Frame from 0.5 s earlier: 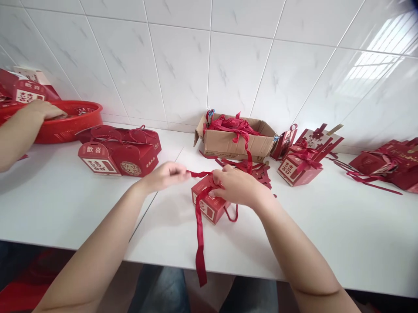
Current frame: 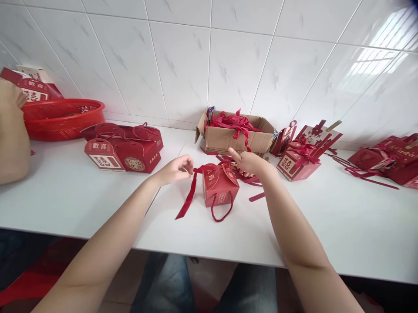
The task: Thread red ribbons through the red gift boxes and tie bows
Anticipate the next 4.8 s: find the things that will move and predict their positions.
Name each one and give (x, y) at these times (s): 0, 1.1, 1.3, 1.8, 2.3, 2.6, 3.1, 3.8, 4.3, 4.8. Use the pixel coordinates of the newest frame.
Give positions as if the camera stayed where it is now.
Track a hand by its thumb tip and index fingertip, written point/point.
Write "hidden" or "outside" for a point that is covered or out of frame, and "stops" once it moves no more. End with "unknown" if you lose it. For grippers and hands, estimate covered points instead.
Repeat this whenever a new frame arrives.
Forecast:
red satin ribbon: (194, 181) (190, 154) (202, 148) (197, 137) (206, 123) (223, 113) (222, 111) (221, 110) (232, 112) (229, 111)
left hand: (193, 176)/(193, 172) (166, 140)/(165, 146) (187, 123)/(184, 127) (186, 98)/(182, 92) (209, 83)/(205, 84) (233, 84)/(229, 86) (232, 83)/(228, 83) (230, 81)/(226, 77) (241, 89)/(240, 87) (241, 88)/(234, 87)
right hand: (225, 149)/(235, 169) (232, 148)/(234, 147) (239, 143)/(236, 134) (263, 120)/(266, 115) (259, 106)/(260, 98) (249, 104)/(249, 92) (248, 104)/(249, 88) (253, 103)/(251, 86) (239, 106)/(236, 96) (234, 108)/(235, 95)

